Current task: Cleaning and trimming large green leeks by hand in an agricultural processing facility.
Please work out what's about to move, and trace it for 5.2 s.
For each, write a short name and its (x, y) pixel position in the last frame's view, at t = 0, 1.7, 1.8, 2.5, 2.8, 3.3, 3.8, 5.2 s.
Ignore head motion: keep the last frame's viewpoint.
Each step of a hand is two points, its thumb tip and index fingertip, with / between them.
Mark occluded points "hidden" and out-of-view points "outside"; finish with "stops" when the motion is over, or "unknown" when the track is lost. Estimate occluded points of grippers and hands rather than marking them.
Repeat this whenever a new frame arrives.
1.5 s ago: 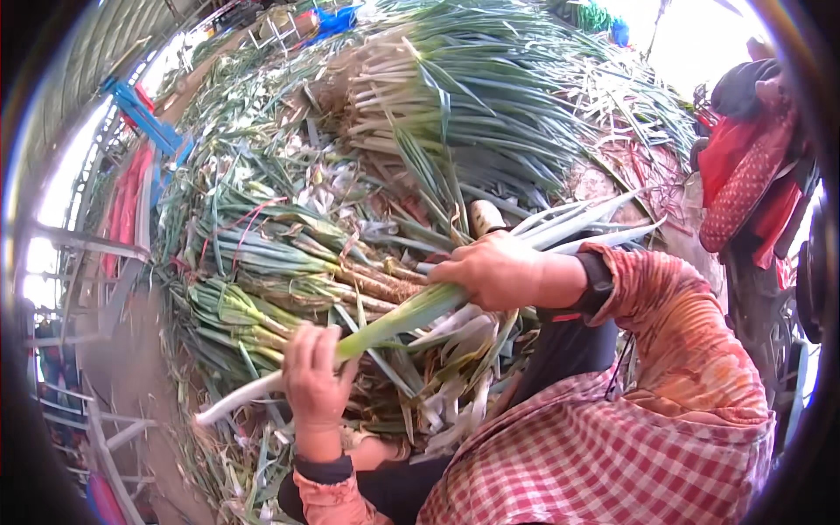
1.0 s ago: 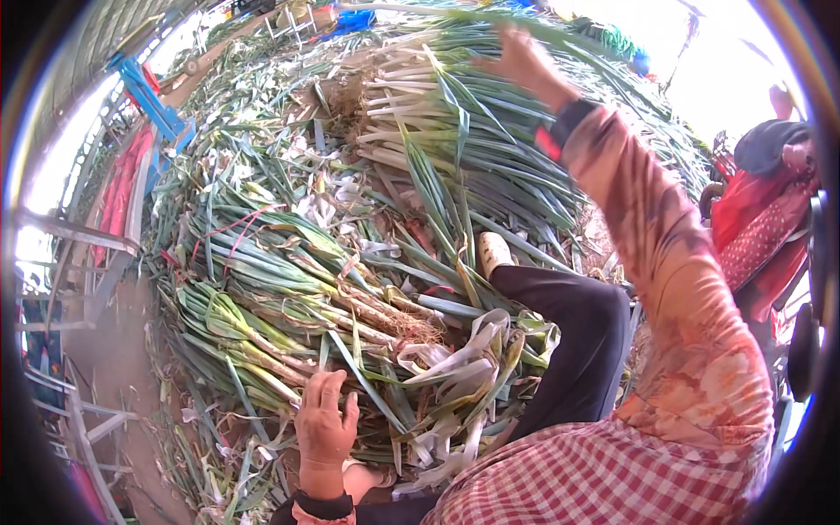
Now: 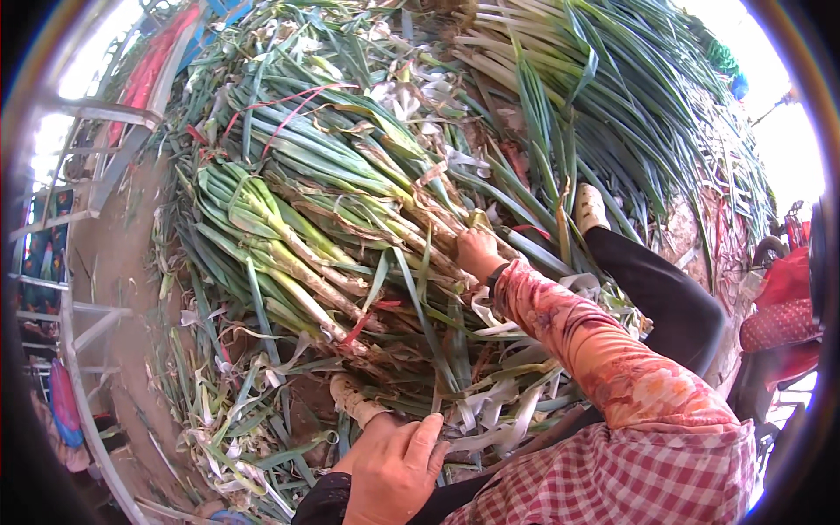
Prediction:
long green leek: (387, 203) (545, 206) (551, 223) (385, 337) (372, 341) (370, 331) (389, 321) (251, 439)
left hand: (425, 471)/(414, 460) (444, 392)/(428, 366) (445, 381)/(424, 355) (372, 319)/(370, 323) (353, 324)/(368, 315) (373, 324)/(385, 318) (487, 345)/(499, 341) (128, 417)/(147, 416)
right hand: (463, 253)/(467, 243) (612, 271)/(619, 280) (620, 294)/(626, 303) (542, 417)/(536, 391) (523, 430)/(518, 409) (513, 435)/(500, 423) (503, 389)/(489, 393) (417, 430)/(405, 416)

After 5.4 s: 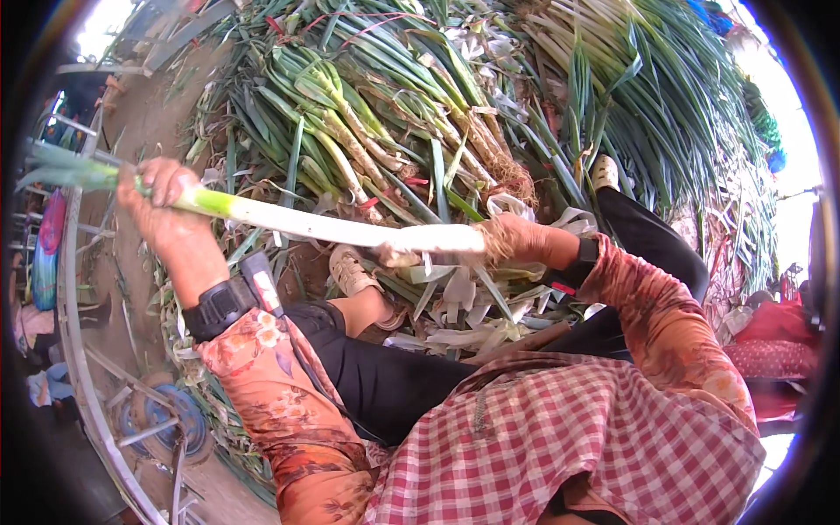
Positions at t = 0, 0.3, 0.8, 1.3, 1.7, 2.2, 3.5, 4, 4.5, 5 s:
long green leek: (243, 210) (205, 242) (212, 223) (220, 219) (212, 220) (214, 171) (231, 194) (230, 206) (239, 171) (252, 174)
left hand: (121, 168)/(142, 182) (91, 250)/(110, 258) (98, 232)/(107, 235) (109, 213)/(128, 228) (113, 196)/(124, 206) (193, 131)/(204, 127) (150, 152)/(161, 155) (141, 169)/(157, 175) (178, 130)/(199, 122) (173, 133)/(197, 119)
right hand: (475, 252)/(473, 246) (569, 264)/(570, 255) (363, 197)/(356, 214) (517, 188)/(528, 207) (497, 190)/(501, 184) (232, 189)/(237, 166) (474, 153)/(473, 151) (352, 214)/(353, 226) (454, 238)/(453, 192) (426, 277)/(425, 250)

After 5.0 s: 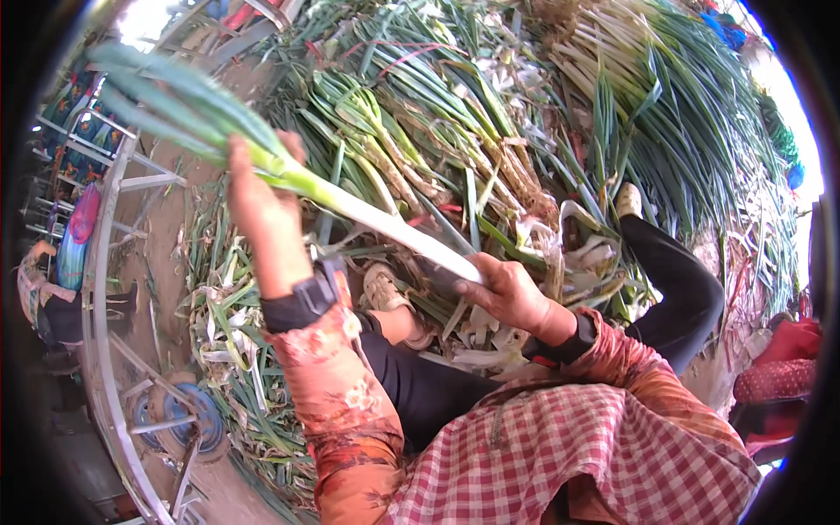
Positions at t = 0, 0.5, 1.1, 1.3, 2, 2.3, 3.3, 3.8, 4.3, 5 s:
long green leek: (312, 186) (324, 162) (332, 163) (336, 160) (302, 168) (275, 188) (281, 192) (286, 183) (282, 197) (279, 214)
left hand: (242, 141)/(261, 131) (294, 124)/(312, 108) (316, 120)/(320, 116) (319, 118)/(320, 113) (273, 125)/(284, 133) (215, 159)/(228, 153) (188, 178)/(228, 129) (202, 169)/(249, 123) (181, 172)/(236, 181) (155, 214)/(208, 214)
right hand: (462, 291)/(462, 268) (422, 262)/(419, 248) (413, 237)/(419, 228) (417, 232)/(420, 226) (490, 205)/(490, 206) (569, 214)/(569, 220) (406, 236)/(406, 234) (397, 234)/(398, 228) (420, 205)/(418, 216) (465, 206)/(451, 237)

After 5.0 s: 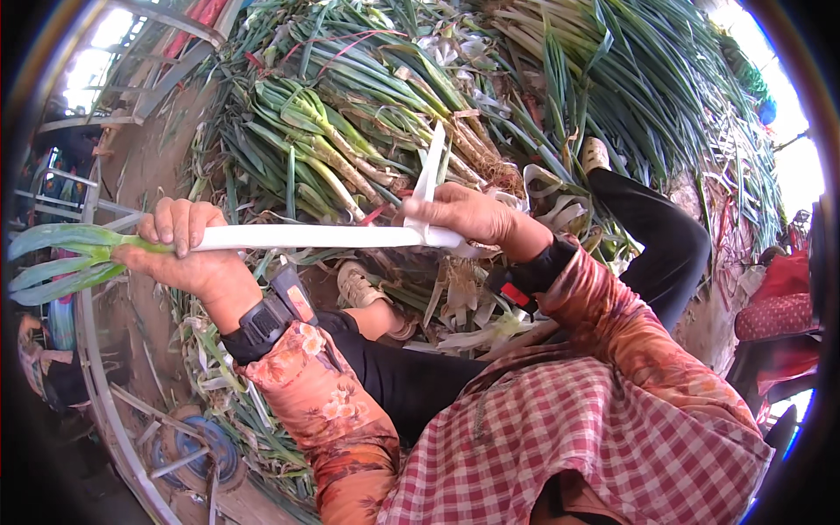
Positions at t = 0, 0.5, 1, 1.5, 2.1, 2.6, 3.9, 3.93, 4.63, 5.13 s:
long green leek: (223, 238) (236, 208) (234, 209) (216, 230) (225, 238) (214, 236) hidden hidden hidden hidden
left hand: (115, 262)/(159, 252) (149, 201)/(186, 208) (139, 208)/(180, 215) (115, 254)/(150, 251) (123, 252)/(153, 257) (139, 227)/(165, 232) (450, 184)/(453, 157) (450, 189)/(452, 161) (455, 236)/(451, 209) (400, 326)/(395, 302)
right hand: (410, 191)/(404, 225) (408, 177)/(412, 199) (428, 154)/(419, 173) (455, 184)/(475, 174) (475, 175)/(471, 171) (498, 230)/(503, 222) unknown

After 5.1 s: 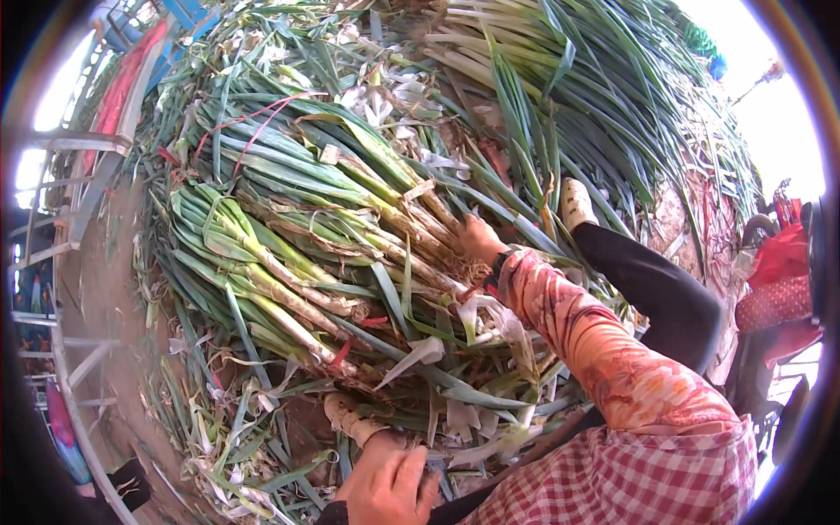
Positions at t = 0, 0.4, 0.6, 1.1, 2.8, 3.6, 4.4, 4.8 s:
thick leafy leek: (387, 157) (379, 159) (392, 155) (424, 155) outside outside (237, 407) (231, 461)
left hand: (412, 505)/(401, 487) (416, 508)/(403, 488) (413, 503)/(405, 483) (439, 452)/(419, 429) (392, 373)/(407, 356) (410, 374)/(429, 378) (132, 447)/(136, 413) (134, 485)/(134, 431)
right hand: (457, 229)/(466, 226) (451, 234)/(466, 241) (457, 229)/(471, 225) (489, 199)/(500, 214) (531, 391)/(509, 395) (543, 440)/(517, 407) (424, 486)/(391, 438) (354, 482)/(339, 449)

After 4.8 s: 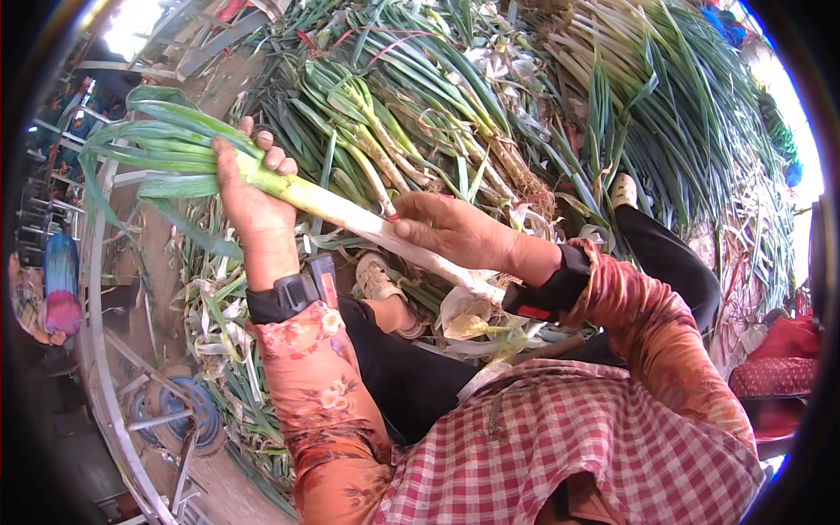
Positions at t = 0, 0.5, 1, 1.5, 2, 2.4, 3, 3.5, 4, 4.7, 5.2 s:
thick leafy leek: (302, 194) (311, 181) (292, 184) (278, 196) (287, 192) (301, 191) (301, 193) (367, 196) (426, 195) (386, 204) (330, 196)
left hand: (214, 149)/(255, 118) (247, 142)/(283, 122) (214, 149)/(238, 136) (213, 163)/(222, 143) (245, 167)/(259, 156) (269, 164)/(283, 158) (276, 161)/(288, 155) (348, 170)/(363, 168) (438, 169)/(445, 162) (363, 171)/(380, 165) (265, 151)/(282, 149)
right hand: (403, 233)/(395, 224) (368, 193)/(364, 173) (549, 313)/(572, 321) (527, 354)/(535, 356) (574, 167)/(569, 160) (517, 299)/(519, 282) (493, 316)/(499, 290) (550, 223)/(553, 216) (454, 227)/(455, 200) (423, 225)/(435, 195) (475, 299)/(479, 268)

